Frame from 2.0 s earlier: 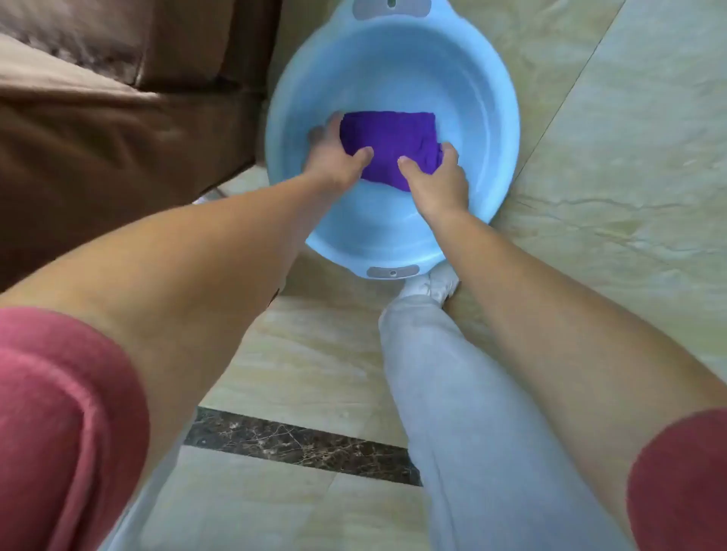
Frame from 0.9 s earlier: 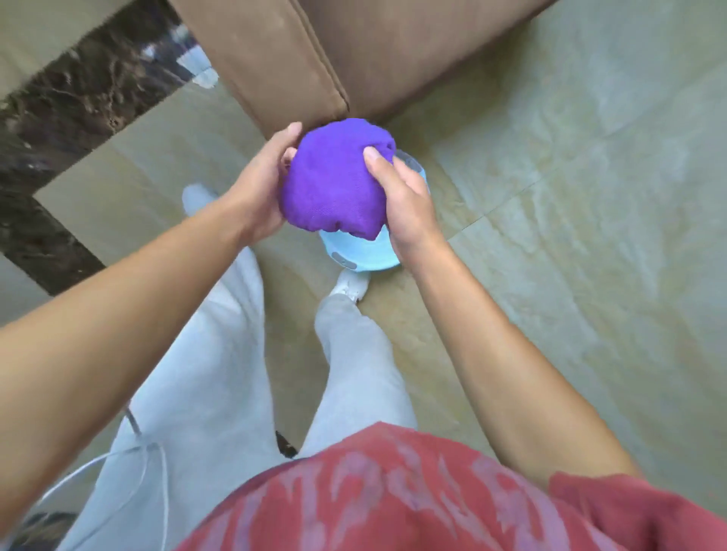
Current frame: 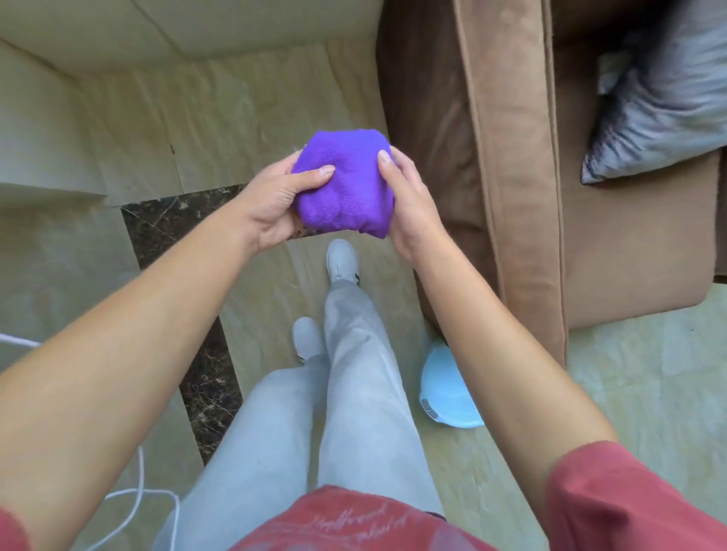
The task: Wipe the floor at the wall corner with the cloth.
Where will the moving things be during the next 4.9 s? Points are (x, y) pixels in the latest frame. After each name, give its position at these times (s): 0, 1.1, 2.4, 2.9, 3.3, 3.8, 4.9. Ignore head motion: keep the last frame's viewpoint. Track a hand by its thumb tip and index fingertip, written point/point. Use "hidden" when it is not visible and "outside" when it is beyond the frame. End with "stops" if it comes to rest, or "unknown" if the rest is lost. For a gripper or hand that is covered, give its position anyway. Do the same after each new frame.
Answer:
purple cloth: (345, 182) (296, 50) (337, 53) (215, 71) (266, 64) (128, 83) (90, 94)
left hand: (335, 176)/(339, 156) (271, 46)/(273, 44) (230, 132)/(214, 105) (205, 162)/(183, 143) (182, 162)/(155, 145) (165, 200)/(135, 190) (172, 232)/(133, 228)
right hand: (377, 160)/(376, 154) (320, 38)/(314, 15) (312, 72)/(328, 50) (211, 100)/(203, 77) (248, 87)/(252, 63) (120, 115)/(112, 88) (107, 120)/(85, 101)

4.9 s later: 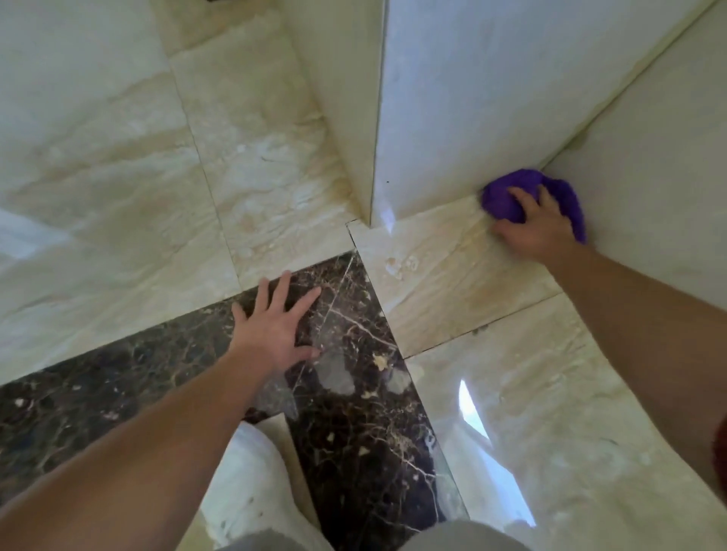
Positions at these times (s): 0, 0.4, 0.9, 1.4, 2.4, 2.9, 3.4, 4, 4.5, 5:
purple cloth: (532, 201) (443, 240) (452, 234) (333, 225) (294, 133) (267, 70) (247, 13) outside outside outside
left hand: (323, 349)/(318, 281) (327, 357)/(319, 284) (271, 337)/(253, 276) (222, 292)/(213, 239) (187, 157)/(169, 119) (138, 113)/(119, 90) (131, 115)/(111, 86) stops
right hand: (496, 225)/(513, 192) (400, 262)/(416, 222) (421, 265)/(427, 222) (286, 261)/(318, 213) (249, 145)/(284, 122) (228, 82)/(258, 55) (217, 30)/outside (130, 20)/(146, 1) (129, 9)/outside (235, 24)/(231, 11)

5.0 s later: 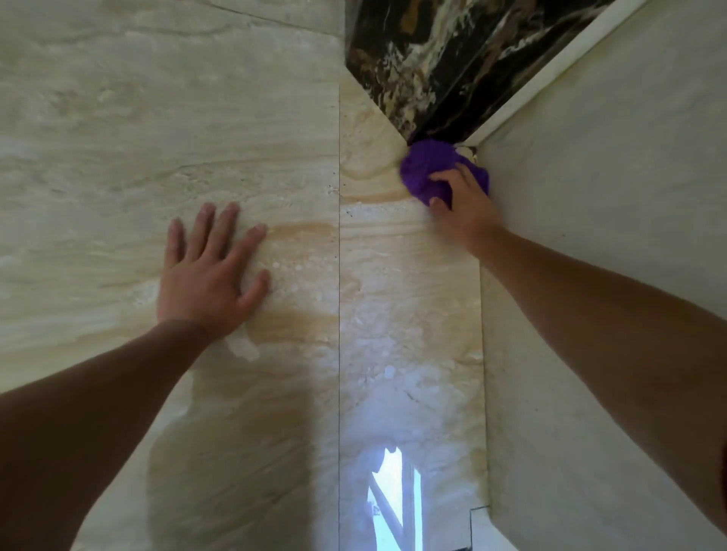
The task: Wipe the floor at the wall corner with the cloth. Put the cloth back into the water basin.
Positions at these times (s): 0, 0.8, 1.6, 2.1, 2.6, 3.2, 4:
purple cloth: (441, 173) (444, 287) outside hidden hidden hidden hidden
left hand: (263, 272)/(256, 223) (267, 267)/(256, 223) outside unknown
right hand: (432, 200)/(431, 177) (444, 311)/(437, 271) outside unknown

